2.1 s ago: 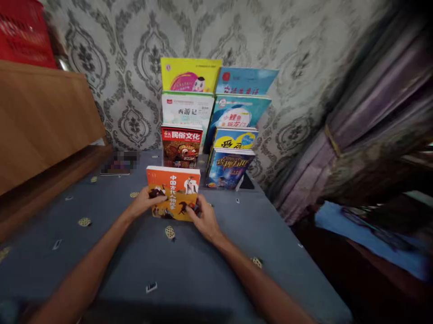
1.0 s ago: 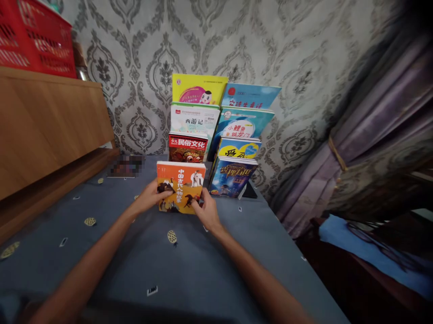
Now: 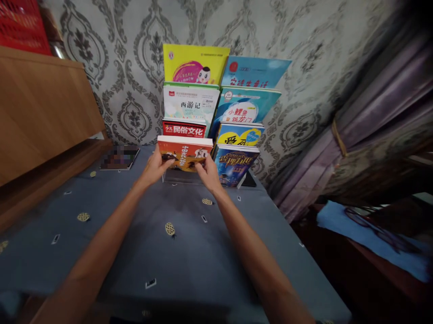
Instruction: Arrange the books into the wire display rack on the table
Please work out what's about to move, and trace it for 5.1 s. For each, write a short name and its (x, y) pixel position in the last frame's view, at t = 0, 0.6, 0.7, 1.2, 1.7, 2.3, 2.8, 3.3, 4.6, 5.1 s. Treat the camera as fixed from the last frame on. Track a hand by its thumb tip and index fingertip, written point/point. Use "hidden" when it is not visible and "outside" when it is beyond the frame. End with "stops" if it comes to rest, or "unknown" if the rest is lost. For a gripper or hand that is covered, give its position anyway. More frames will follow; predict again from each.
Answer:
orange book with horse illustrations: (184, 155) (190, 157) (190, 157) (189, 156) (186, 162) (182, 162) stops
left hand: (174, 159)/(170, 144) (168, 157)/(167, 155) (169, 158)/(170, 160) (169, 159)/(170, 159) (168, 160)/(170, 159) (165, 157)/(165, 158) (164, 156)/(159, 147) (199, 172)/(204, 166) (213, 165)/(211, 166) (212, 165)/(210, 166)
right hand: (196, 162)/(194, 154) (199, 166)/(201, 161) (201, 166)/(202, 162) (201, 164)/(202, 153) (200, 169)/(198, 163) (197, 169)/(195, 162) (197, 169)/(195, 164) (210, 174)/(207, 165) (244, 179)/(247, 166) (243, 179)/(247, 165)

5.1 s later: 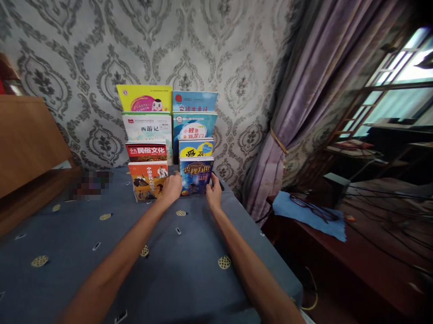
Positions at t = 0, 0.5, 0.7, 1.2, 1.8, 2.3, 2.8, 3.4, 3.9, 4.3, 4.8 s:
black book with colorful thumbnails: (89, 184) (89, 184) (89, 184) (84, 186) (87, 188) (86, 191) (90, 201) (96, 222) (103, 229) (123, 259) (143, 268)
left hand: (179, 178)/(179, 179) (179, 201)/(179, 189) (160, 222)/(165, 216) (105, 200)/(102, 192) (100, 193)/(98, 192) (97, 198)/(97, 201) (94, 203)/(90, 197) (96, 216)/(93, 220) (103, 219)/(104, 210) (127, 235)/(127, 231) (142, 241)/(148, 235)
right hand: (208, 186)/(210, 173) (208, 188)/(212, 176) (207, 193)/(210, 184) (146, 227)/(139, 228) (144, 232)/(137, 233) (144, 232)/(135, 235) (144, 233)/(136, 235) (144, 234)/(135, 236) (145, 233)/(136, 236) (149, 226)/(140, 228) (147, 235)/(139, 231)

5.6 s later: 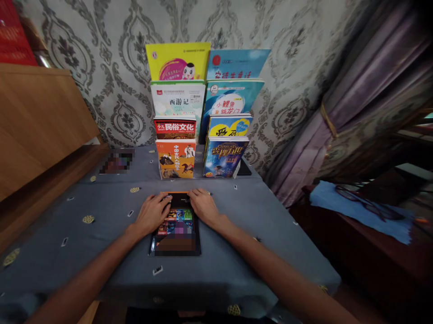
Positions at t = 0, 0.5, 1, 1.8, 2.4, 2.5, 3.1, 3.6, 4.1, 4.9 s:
black book with colorful thumbnails: (176, 223) (177, 216) (177, 217) (177, 218) (176, 218) (177, 217) (176, 217) (176, 215) (175, 215) (172, 213)
left hand: (168, 204)/(172, 198) (176, 195)/(181, 191) (174, 194)/(178, 190) (170, 193)/(174, 192) (170, 194)/(175, 191) (171, 194)/(176, 192) (184, 197)/(195, 196) (191, 230)/(201, 229) (195, 246)/(202, 235) (197, 237)/(198, 226)
right hand: (191, 199)/(188, 199) (187, 194)/(183, 191) (193, 192)/(188, 191) (195, 193)/(189, 189) (195, 193)/(188, 190) (195, 192)/(189, 190) (196, 192)/(190, 184) (196, 192)/(190, 185) (195, 197)/(188, 191) (202, 233)/(192, 222)

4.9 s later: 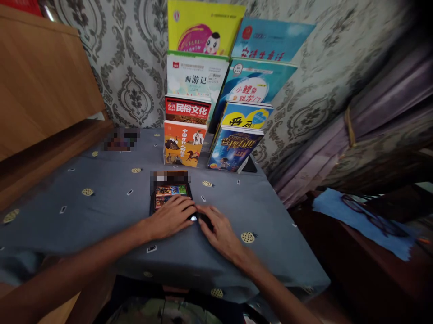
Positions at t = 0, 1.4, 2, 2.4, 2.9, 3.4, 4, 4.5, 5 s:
black book with colorful thumbnails: (172, 196) (161, 190) (161, 190) (167, 197) (164, 189) (160, 188) stops
left hand: (194, 223)/(196, 213) (175, 188)/(183, 186) (159, 216)/(166, 206) (157, 209)/(161, 204) (176, 191)/(171, 186) (174, 199)/(176, 191) (175, 198)/(171, 196) (171, 196)/(171, 197) (175, 197)/(171, 196)
right hand: (200, 219)/(191, 208) (194, 196)/(183, 192) (192, 198)/(184, 195) (187, 226)/(181, 217) (185, 204)/(176, 196) (194, 179)/(188, 169) (194, 181)/(188, 172) (197, 174)/(192, 170) (192, 181)/(186, 180)

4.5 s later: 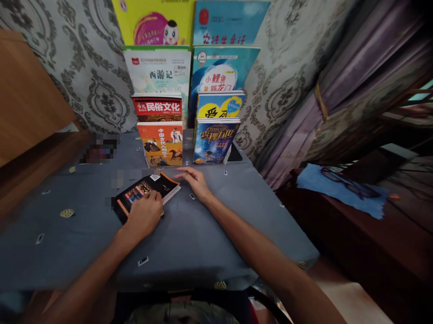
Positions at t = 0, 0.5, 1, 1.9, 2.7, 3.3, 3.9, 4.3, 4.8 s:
black book with colorful thumbnails: (145, 195) (145, 195) (141, 199) (152, 190) (151, 190) (151, 192) (151, 192) (154, 179) (157, 165)
left hand: (157, 201)/(159, 202) (162, 201)/(159, 200) (160, 209)/(158, 199) (159, 220)/(163, 197) (157, 216)/(162, 202) (142, 184)/(140, 175) (143, 184)/(143, 179) (141, 175)/(140, 166) (144, 172)/(143, 170)
right hand: (182, 174)/(176, 170) (178, 181)/(172, 181) (172, 186)/(169, 186) (170, 178)/(167, 172) (168, 208)/(158, 202) (166, 201)/(162, 193) (170, 197)/(171, 176) (171, 184)/(172, 184) (179, 176)/(175, 174)

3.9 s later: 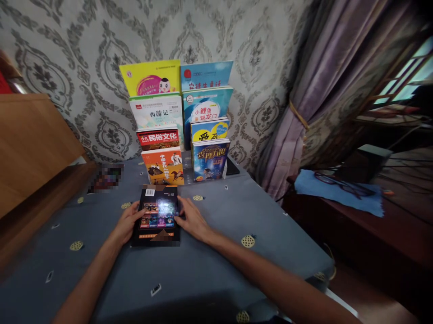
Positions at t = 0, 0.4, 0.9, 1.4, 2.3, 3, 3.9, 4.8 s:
black book with colorful thumbnails: (157, 215) (160, 201) (161, 187) (163, 171) (165, 164) (167, 170) stops
left hand: (150, 208)/(149, 203) (147, 199)/(145, 190) (150, 195)/(149, 194) (150, 178)/(149, 178) (151, 171)/(147, 163) (154, 174)/(147, 166) (152, 171)/(151, 170) (132, 179)/(128, 176)
right hand: (175, 217)/(174, 197) (176, 205)/(176, 205) (182, 196)/(179, 194) (181, 176)/(179, 175) (182, 169)/(180, 166) (184, 176)/(183, 168) (183, 177)/(182, 169) (182, 182)/(182, 169)

